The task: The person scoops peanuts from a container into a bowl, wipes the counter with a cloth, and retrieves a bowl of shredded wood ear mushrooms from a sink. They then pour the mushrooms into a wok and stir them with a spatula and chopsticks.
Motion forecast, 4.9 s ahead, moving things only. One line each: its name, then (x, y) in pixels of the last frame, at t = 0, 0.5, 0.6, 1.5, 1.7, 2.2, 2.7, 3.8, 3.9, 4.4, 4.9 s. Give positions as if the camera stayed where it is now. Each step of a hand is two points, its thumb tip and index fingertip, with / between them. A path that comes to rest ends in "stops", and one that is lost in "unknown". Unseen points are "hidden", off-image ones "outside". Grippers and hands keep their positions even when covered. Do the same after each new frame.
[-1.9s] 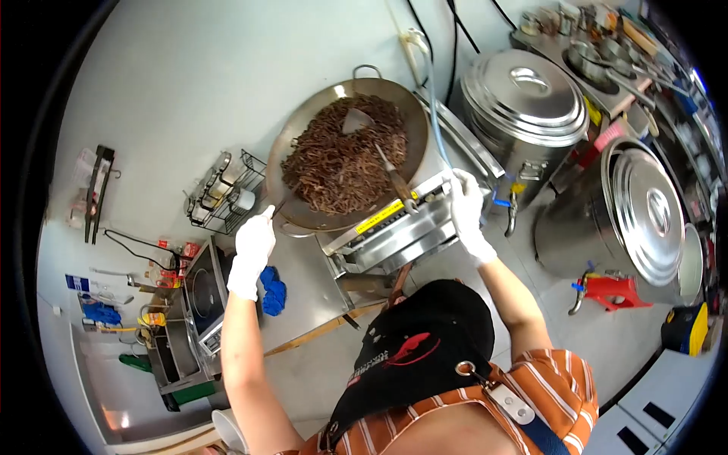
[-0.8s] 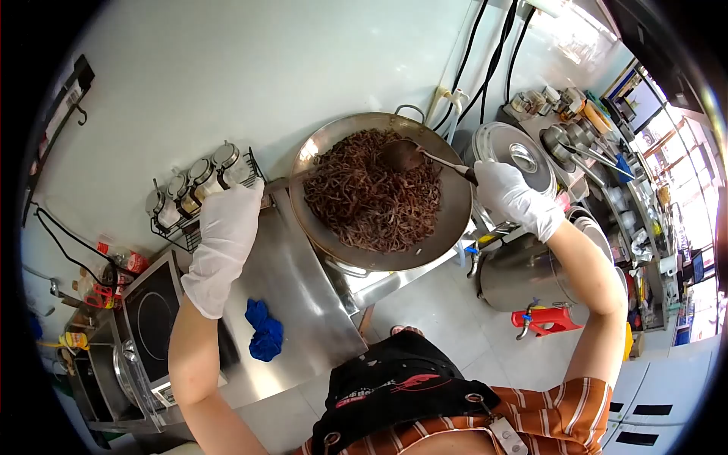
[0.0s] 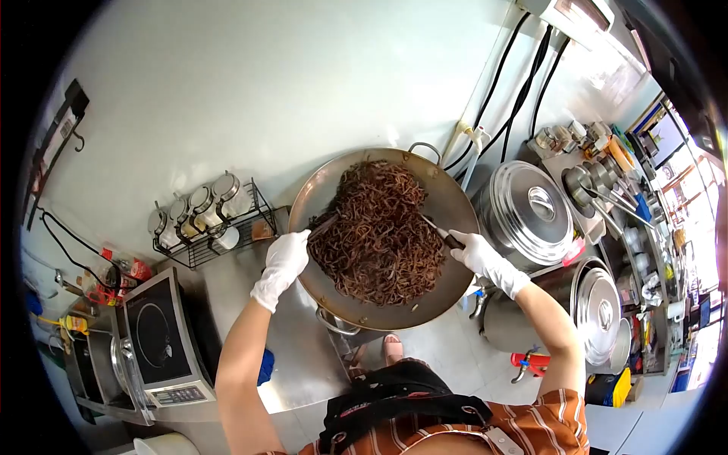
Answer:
metal spatula with dark handle: (430, 225) (456, 216) (472, 218) (441, 239) (443, 231) (437, 261) (448, 244) (436, 266) (445, 264) (449, 251) (430, 259)
pair of long dark chopsticks: (321, 227) (285, 268) (269, 275) (321, 261) (320, 265) (324, 266) (328, 264) (335, 274) (333, 272) (331, 264) (309, 292)
pile of shredded wood ear mushrooms: (378, 233) (376, 255) (375, 255) (378, 236) (380, 240) (375, 242) (384, 236) (378, 235) (381, 236) (386, 238) (380, 238)
left hand: (305, 242)/(307, 239) (254, 293)/(260, 279) (238, 299)/(243, 287) (306, 277)/(309, 267) (299, 284)/(304, 273) (304, 277)/(305, 277) (313, 286)/(314, 275) (322, 291)/(323, 286) (321, 291)/(323, 283) (314, 292)/(316, 277) (274, 275)/(279, 278)
right hand: (454, 253)/(452, 234) (509, 263)/(504, 241) (513, 254)/(510, 239) (470, 275)/(466, 245) (486, 281)/(484, 245) (456, 279)/(449, 267) (480, 285)/(475, 249) (449, 291)/(443, 268) (458, 292)/(454, 265) (470, 291)/(465, 255) (448, 296)/(451, 268)

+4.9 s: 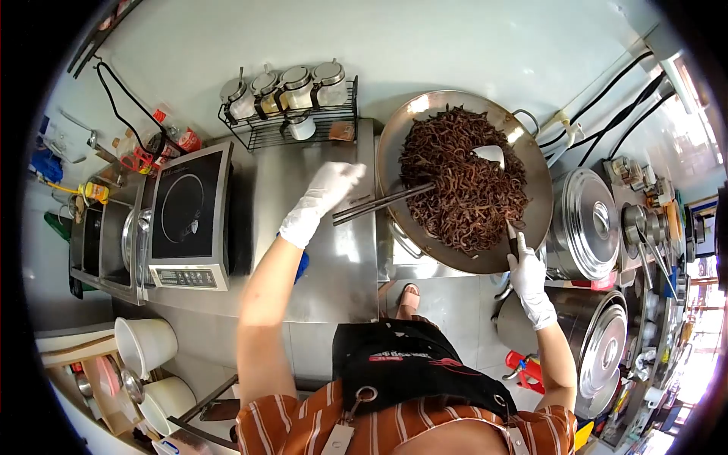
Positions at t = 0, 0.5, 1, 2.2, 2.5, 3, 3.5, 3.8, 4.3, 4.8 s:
metal spatula with dark handle: (507, 216) (504, 217) (505, 221) (550, 185) (542, 187) (553, 185) (550, 176) (521, 170) (539, 214) (569, 196)
pair of long dark chopsticks: (383, 202) (383, 202) (383, 202) (416, 179) (433, 149) (427, 151) (389, 135) (415, 149) (406, 182) (385, 166)
pile of shredded wood ear mushrooms: (462, 180) (462, 180) (462, 180) (484, 185) (487, 186) (486, 187) (471, 180) (464, 177) (471, 192) (474, 197)
left hand: (359, 170)/(359, 177) (372, 197)/(371, 193) (336, 174)/(337, 172) (389, 192)/(387, 176) (397, 138)/(397, 126) (377, 133)/(375, 131) (349, 133)/(349, 133) (398, 157)/(403, 155) (369, 195)/(381, 181) (333, 177)/(346, 164)
right hand: (510, 258)/(523, 233) (505, 259)/(521, 232) (504, 260)/(522, 233) (562, 222)/(562, 219) (566, 225)/(566, 202) (582, 240)/(582, 211) (565, 213)/(554, 207) (536, 204)/(529, 187) (557, 276)/(563, 240) (587, 249)/(586, 231)

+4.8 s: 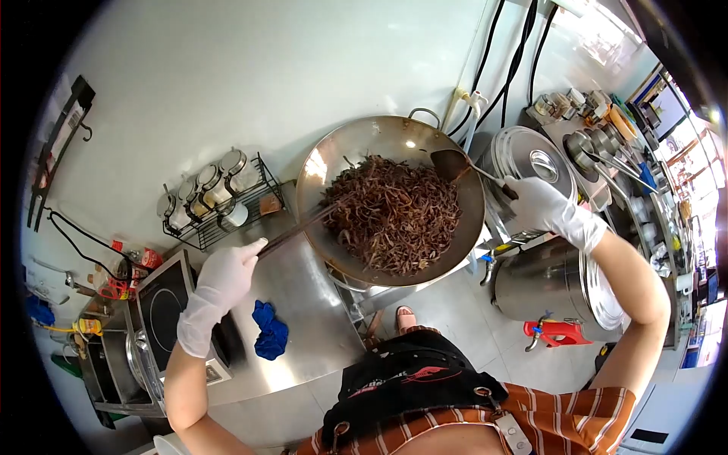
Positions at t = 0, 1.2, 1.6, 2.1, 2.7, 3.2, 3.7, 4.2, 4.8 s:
metal spatula with dark handle: (477, 171) (434, 183) (440, 168) (454, 176) (437, 216) (447, 213) (471, 204) (445, 216) (465, 193)
pair of long dark chopsticks: (293, 231) (329, 219) (326, 221) (310, 234) (329, 227) (339, 223) (294, 241) (339, 232) (301, 235)
pile of shredded wood ear mushrooms: (391, 216) (385, 194) (389, 184) (390, 199) (376, 191) (386, 194) (385, 196) (383, 191) (387, 201)
left hand: (253, 260)/(261, 245) (313, 244)/(315, 231) (310, 254)/(312, 233) (291, 256)/(294, 239) (316, 243)/(318, 237) (326, 250)/(327, 236) (278, 254)/(282, 248) (329, 254)/(331, 242) (285, 250)/(290, 236)
right hand: (518, 210)/(510, 193) (465, 228)/(461, 202) (478, 237)/(475, 202) (494, 222)/(489, 190) (453, 232)/(444, 218) (466, 243)/(461, 219) (496, 229)/(484, 216) (460, 243)/(455, 218) (502, 231)/(490, 198)

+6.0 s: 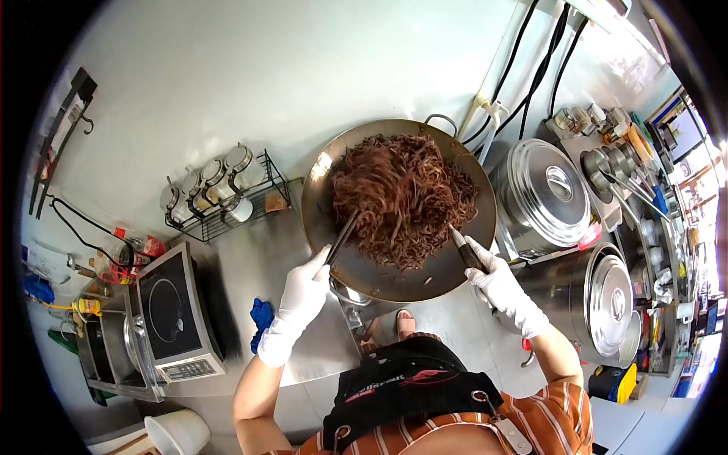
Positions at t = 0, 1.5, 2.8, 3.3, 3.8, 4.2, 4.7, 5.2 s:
metal spatula with dark handle: (455, 233) (487, 205) (442, 187) (463, 205) (456, 203) (458, 183) (444, 203) (457, 209)
pair of long dark chopsticks: (341, 238) (311, 232) (337, 196) (326, 224) (353, 158) (327, 170) (328, 166) (272, 168)
pile of shredded wood ear mushrooms: (402, 200) (404, 220) (392, 202) (398, 218) (407, 224) (404, 226) (403, 229) (407, 232)
left hand: (327, 269)/(330, 249) (284, 250)/(290, 231) (321, 209)/(322, 207) (294, 251)/(303, 230) (322, 156)/(319, 154) (304, 161)/(300, 161) (299, 149)/(296, 149) (246, 167)/(246, 164)
right hand: (469, 273)/(469, 240) (529, 199)/(524, 190) (468, 214)/(461, 193) (517, 257)/(506, 221) (514, 263)/(502, 226) (521, 252)/(511, 205) (504, 257)/(488, 221) (513, 249)/(492, 217)

